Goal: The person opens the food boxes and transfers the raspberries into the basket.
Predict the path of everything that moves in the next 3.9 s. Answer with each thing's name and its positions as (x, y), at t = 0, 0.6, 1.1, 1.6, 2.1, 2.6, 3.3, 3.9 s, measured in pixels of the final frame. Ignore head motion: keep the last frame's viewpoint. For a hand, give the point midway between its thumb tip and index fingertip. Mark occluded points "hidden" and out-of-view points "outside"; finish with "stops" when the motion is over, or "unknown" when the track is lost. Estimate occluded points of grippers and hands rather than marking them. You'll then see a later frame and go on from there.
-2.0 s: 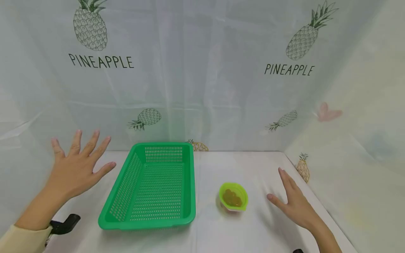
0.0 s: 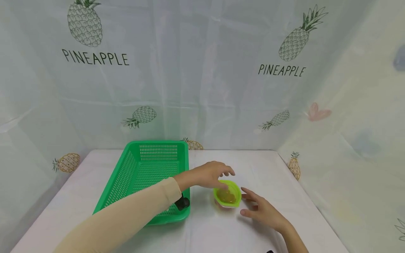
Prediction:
lime green plastic lid: (228, 194) (230, 196) (233, 196) (237, 195) (233, 192) (233, 193) (234, 191) (233, 190)
left hand: (233, 185) (235, 197) (236, 204) (237, 207) (236, 202) (237, 202) (235, 204) (235, 206)
right hand: (243, 202) (244, 195) (242, 195) stops

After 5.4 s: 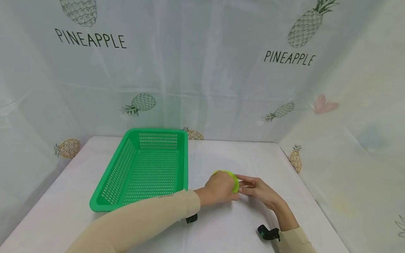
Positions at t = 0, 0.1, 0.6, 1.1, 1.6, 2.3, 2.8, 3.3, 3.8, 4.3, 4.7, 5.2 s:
lime green plastic lid: (232, 181) (233, 181) (232, 184) (228, 181) (223, 180) (224, 176) (222, 177) (222, 175) (224, 176) (223, 171) (208, 159) (209, 152)
left hand: (234, 197) (234, 197) (233, 198) (230, 196) (229, 192) (229, 192) (227, 193) (228, 192) (229, 192) (229, 182) (218, 163) (217, 147)

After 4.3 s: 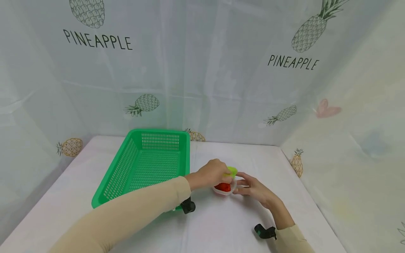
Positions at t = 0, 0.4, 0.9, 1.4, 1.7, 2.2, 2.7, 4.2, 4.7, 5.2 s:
lime green plastic lid: (230, 172) (216, 160) (217, 153) (216, 146) (212, 150) (209, 155) (204, 164) stops
left hand: (231, 183) (220, 165) (220, 149) (216, 143) (211, 148) (209, 152) (208, 153) (225, 176) (226, 182) (231, 188)
right hand: (236, 183) (235, 183) (234, 184) (234, 185) (234, 185) (233, 185) (233, 185) (230, 188) (230, 189) (236, 191)

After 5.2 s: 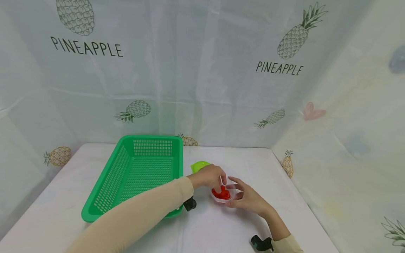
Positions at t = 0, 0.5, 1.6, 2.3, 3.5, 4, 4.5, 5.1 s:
red raspberry: hidden (222, 188) (221, 178) (201, 142) (167, 155) (167, 164) (166, 169) (169, 169)
left hand: (224, 191) (224, 196) (223, 182) (203, 145) (167, 158) (167, 166) (166, 171) (167, 164)

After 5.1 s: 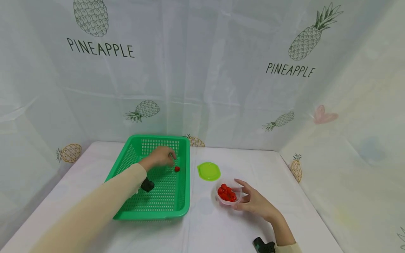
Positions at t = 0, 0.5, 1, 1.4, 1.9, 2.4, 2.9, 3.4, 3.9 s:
left hand: (174, 164) (197, 154) (225, 166) (232, 181) (232, 187) (232, 191) stops

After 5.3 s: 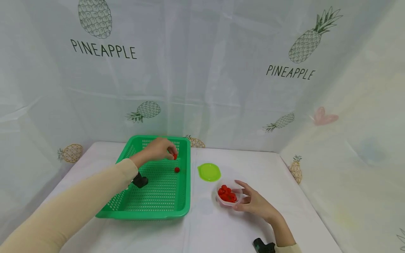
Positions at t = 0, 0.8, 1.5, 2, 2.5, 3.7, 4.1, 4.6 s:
red raspberry: (175, 156) (171, 170) stops
left hand: (175, 159) (170, 172) (186, 159) (215, 163) (231, 178) (228, 186) (227, 188) (226, 189)

